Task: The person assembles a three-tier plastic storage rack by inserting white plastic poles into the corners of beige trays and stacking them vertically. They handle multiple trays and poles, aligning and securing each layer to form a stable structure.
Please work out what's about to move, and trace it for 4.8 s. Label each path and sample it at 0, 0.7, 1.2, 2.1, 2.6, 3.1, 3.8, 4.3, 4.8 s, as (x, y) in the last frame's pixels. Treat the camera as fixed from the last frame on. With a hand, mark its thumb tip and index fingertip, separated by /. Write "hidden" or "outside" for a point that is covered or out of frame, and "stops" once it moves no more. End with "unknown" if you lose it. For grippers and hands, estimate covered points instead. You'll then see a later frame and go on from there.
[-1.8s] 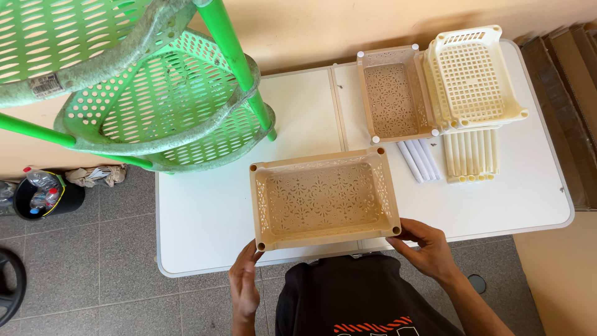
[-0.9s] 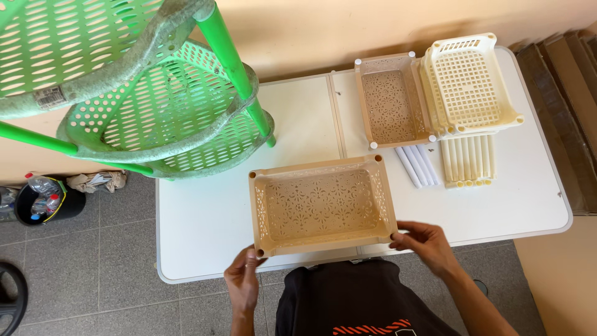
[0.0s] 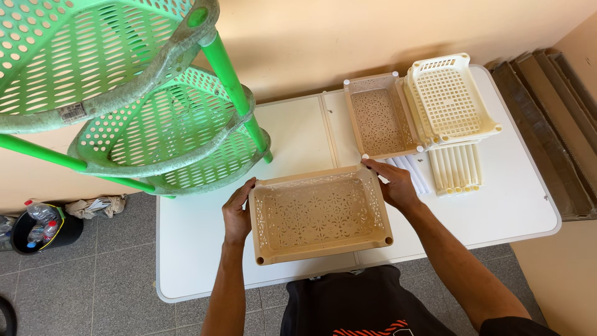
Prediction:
white plastic pole: (395, 168) (395, 168) (395, 168) (395, 168) (395, 168) (409, 171) (443, 168) (307, 221) (256, 255)
left hand: (258, 195)/(253, 179) (260, 196)/(254, 178) (263, 196)/(254, 179) (456, 213)/(459, 199) (403, 195)/(397, 189) (418, 193)/(408, 181) (442, 196)/(437, 178) (309, 238)/(297, 227) (266, 268)/(256, 262)
right hand: (366, 180)/(365, 160) (364, 183)/(363, 158) (359, 185)/(365, 158) (433, 189)/(435, 182) (409, 184)/(414, 182) (416, 183)/(420, 175) (445, 189)/(438, 169) (314, 239)/(304, 228) (264, 272)/(257, 264)

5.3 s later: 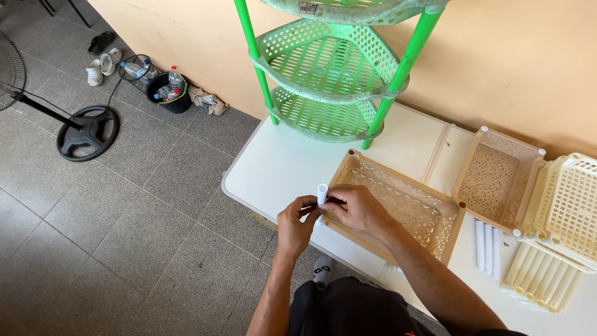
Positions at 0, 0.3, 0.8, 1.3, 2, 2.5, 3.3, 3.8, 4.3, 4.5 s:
white plastic pole: (480, 245) (480, 245) (480, 245) (480, 245) (480, 245) (476, 236) (550, 241) (515, 213) (363, 136) (353, 136)
left hand: (322, 209)/(318, 200) (321, 211)/(317, 201) (319, 211)/(315, 201) (332, 213)/(320, 201) (519, 298)/(524, 290) (462, 250)/(458, 246) (549, 267)/(543, 246) (495, 230)/(502, 210) (364, 152)/(358, 141) (355, 152)/(350, 142)
right hand: (323, 206)/(322, 198) (322, 210)/(321, 200) (322, 210)/(321, 200) (348, 211)/(346, 192) (506, 263)/(506, 258) (476, 254)/(481, 254) (539, 263)/(541, 250) (504, 228)/(504, 216) (365, 150)/(363, 142) (357, 148)/(354, 141)

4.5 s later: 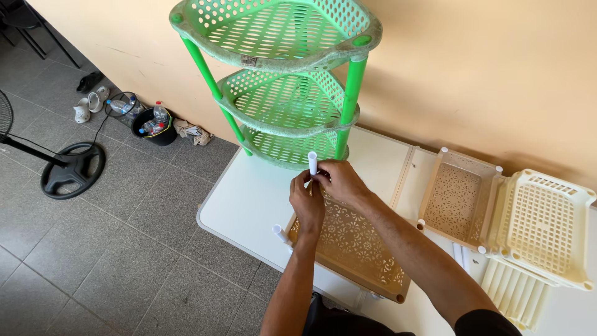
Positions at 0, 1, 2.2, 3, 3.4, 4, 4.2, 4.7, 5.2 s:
white plastic pole: (458, 254) (458, 254) (458, 254) (453, 259) (473, 257) (480, 256) (466, 248) (434, 213) (431, 214)
left hand: (314, 179)/(309, 171) (311, 181)/(311, 174) (496, 292)/(501, 276) (443, 282)/(443, 276) (469, 294)/(469, 274) (464, 266)/(468, 253) (449, 259)/(453, 246) (420, 225)/(425, 216) (417, 226)/(422, 217)
right hand: (315, 176)/(312, 170) (315, 181)/(314, 178) (475, 279)/(471, 270) (453, 277)/(462, 282) (475, 276)/(480, 270) (472, 268)/(474, 254) (460, 259)/(461, 245) (428, 224)/(431, 219) (425, 226)/(428, 221)

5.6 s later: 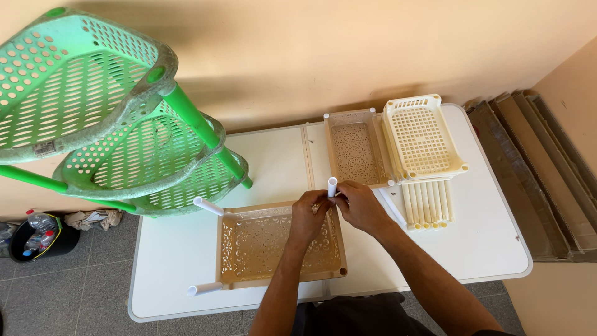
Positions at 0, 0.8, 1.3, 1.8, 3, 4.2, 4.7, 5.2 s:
white plastic pole: (393, 207) (393, 207) (393, 207) (388, 196) (367, 225) (345, 281) stops
left hand: (330, 202)/(328, 192) (339, 208)/(327, 195) (404, 227)/(402, 222) (390, 218)/(388, 215) (362, 256)/(361, 243) (343, 284)/(340, 270) stops
right hand: (332, 200)/(334, 194) (368, 204)/(369, 194) (406, 216)/(408, 210) (392, 211)/(400, 206) (368, 245)/(362, 231) (345, 284)/(340, 276) (351, 286)/(340, 274) (351, 288)/(340, 274)

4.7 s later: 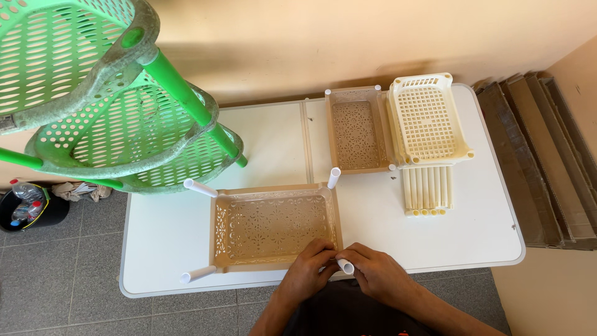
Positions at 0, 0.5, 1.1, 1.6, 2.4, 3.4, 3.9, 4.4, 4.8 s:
beige tray with white corner caps: (358, 131) (358, 131) (358, 131) (359, 130) (386, 115) (514, 226) (358, 158) (345, 143) (352, 159)
left hand: (339, 268)/(338, 256) (342, 270)/(340, 252) (404, 305)/(398, 297) (406, 264)/(402, 263) (407, 253)/(405, 252) (438, 223)/(437, 202) (258, 202)/(259, 182) (238, 199)/(232, 184) (244, 200)/(233, 181)
right hand: (350, 269)/(340, 257) (351, 272)/(340, 258) (373, 191)/(366, 190) (366, 163)/(361, 169) (412, 167)/(407, 169) outside (466, 152)/(458, 139) (435, 155)/(439, 136) (448, 153)/(455, 137)

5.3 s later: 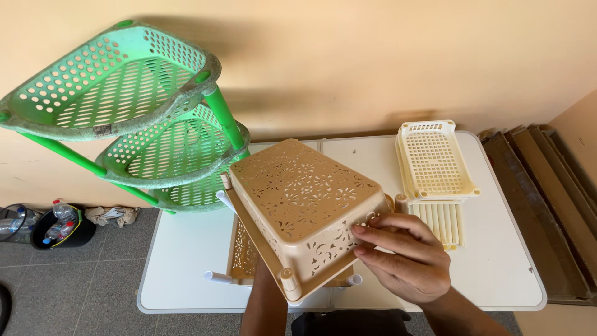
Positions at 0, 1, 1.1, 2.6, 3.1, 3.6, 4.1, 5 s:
beige tray with white corner caps: (306, 210) (365, 174) (373, 175) (331, 169) (314, 182) (285, 235) (288, 238) (293, 241)
left hand: (286, 188)/(291, 185) (281, 192)/(265, 175) (285, 194)/(287, 185) (231, 167)/(234, 156) (213, 186)/(216, 166) (203, 245)/(201, 222) (207, 248)/(207, 226) (214, 249)/(214, 227)
right hand: (353, 253)/(358, 251) (430, 168)/(445, 159) (423, 164)/(439, 154) (427, 150)/(420, 134) (410, 172)/(401, 145) (364, 238)/(365, 202) (365, 240)/(367, 208) (370, 247)/(372, 217)

